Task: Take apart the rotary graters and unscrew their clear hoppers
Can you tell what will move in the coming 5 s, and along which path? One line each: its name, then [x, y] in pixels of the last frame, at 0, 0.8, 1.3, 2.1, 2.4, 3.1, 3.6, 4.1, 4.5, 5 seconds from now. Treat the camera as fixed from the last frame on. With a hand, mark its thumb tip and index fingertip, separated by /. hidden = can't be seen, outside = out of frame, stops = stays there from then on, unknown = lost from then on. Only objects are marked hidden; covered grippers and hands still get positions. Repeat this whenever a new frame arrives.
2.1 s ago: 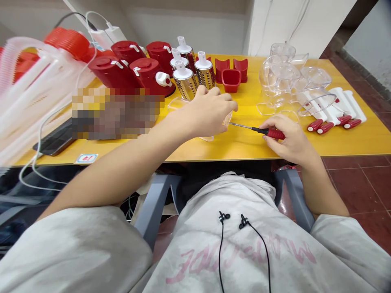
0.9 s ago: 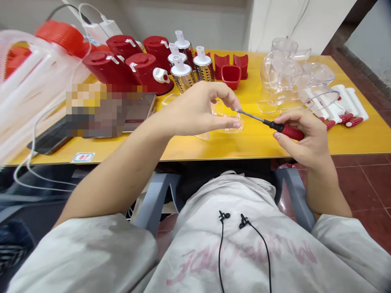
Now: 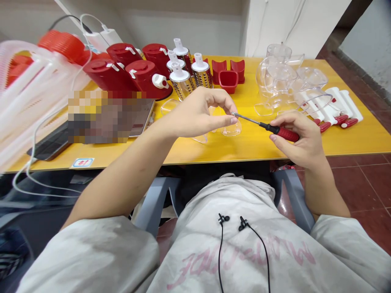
red and black screwdriver: [272, 129] [270, 130] [259, 129] [247, 128] [253, 131] [239, 149] stops
clear plastic grater hopper: [197, 126] [197, 126] [199, 123] [211, 114] [214, 115] [223, 114] stops
small clear plastic bracket: [231, 128] [231, 128] [231, 128] [236, 130] [240, 134] [219, 156] [172, 113] [178, 113] [178, 114] [174, 112]
left hand: [243, 124]/[230, 120] [242, 74]/[223, 66] [213, 132]/[213, 109] [204, 117]/[211, 99] [207, 117]/[213, 97] [214, 170]/[214, 147] [163, 117]/[171, 117] [174, 125]/[181, 118] [174, 123]/[183, 121] [176, 122]/[181, 111]

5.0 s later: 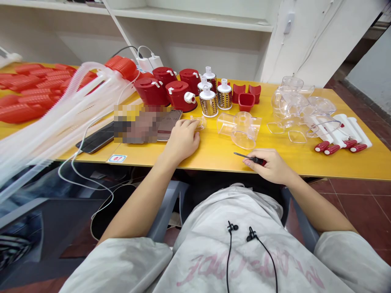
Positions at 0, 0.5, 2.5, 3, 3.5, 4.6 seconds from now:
red and black screwdriver: [252, 159] [258, 152] [253, 151] [252, 151] [254, 151] [257, 152]
clear plastic grater hopper: [241, 129] [241, 129] [241, 129] [241, 129] [241, 129] [240, 117]
left hand: [197, 132]/[202, 123] [227, 243]/[223, 232] unknown
right hand: [244, 162]/[245, 165] [260, 156]/[253, 154] [255, 154]/[248, 151] [255, 154]/[248, 151] [256, 154]/[252, 152] [260, 154]/[257, 155]

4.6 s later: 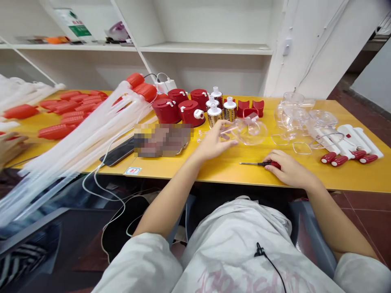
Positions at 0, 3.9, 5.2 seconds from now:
red and black screwdriver: [263, 164] [377, 25] [281, 126]
clear plastic grater hopper: hidden [291, 74] [231, 148]
left hand: [239, 141]/[232, 126] [234, 148]/[233, 135] [217, 151]/[214, 132]
right hand: [266, 165]/[263, 166] [313, 70]/[323, 18] [277, 142]/[267, 131]

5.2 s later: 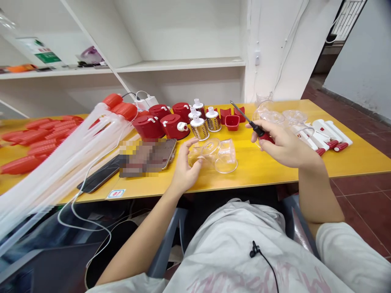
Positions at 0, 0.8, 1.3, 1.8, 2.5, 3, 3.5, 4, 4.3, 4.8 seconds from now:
red and black screwdriver: [257, 129] [252, 145] [247, 144] stops
left hand: [203, 161]/[198, 142] [220, 164]/[218, 145] [222, 166]/[218, 145] [223, 168]/[219, 146] stops
right hand: [256, 143]/[245, 134] [255, 149]/[248, 147] [248, 150]/[242, 143] [248, 144]/[246, 148] [246, 145]/[254, 155] [249, 149]/[239, 147] [249, 150]/[250, 151] [253, 148]/[246, 145] stops

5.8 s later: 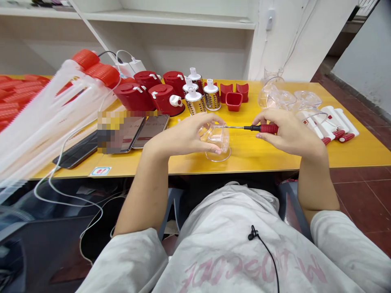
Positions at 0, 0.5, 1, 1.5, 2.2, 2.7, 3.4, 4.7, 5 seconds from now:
red and black screwdriver: [254, 128] [257, 122] [260, 121] [260, 111] [247, 126] [248, 125] [249, 127] [251, 132] [251, 131]
clear plastic grater hopper: [216, 142] [218, 142] [224, 143] [222, 141] [211, 140] [212, 141] [212, 141] [213, 144] [213, 144]
right hand: [257, 135]/[251, 128] [255, 126]/[256, 108] [261, 128]/[257, 118] [275, 109]/[256, 92] [250, 128]/[253, 132] [252, 128]/[250, 130] [250, 133]/[249, 126] [250, 141]/[247, 133] [254, 136]/[250, 136]

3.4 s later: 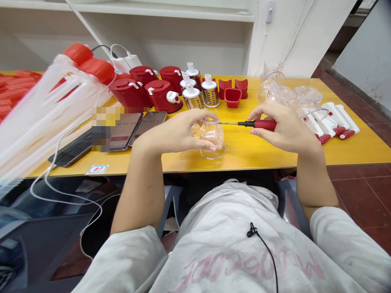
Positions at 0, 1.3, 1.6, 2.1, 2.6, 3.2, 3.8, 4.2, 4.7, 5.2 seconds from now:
right hand: [249, 130]/[248, 122] [249, 138]/[246, 130] [253, 133]/[249, 133] [255, 132]/[249, 128] [256, 130]/[250, 125] [252, 130]/[251, 123] [250, 133]/[245, 125] [253, 133]/[247, 126] stops

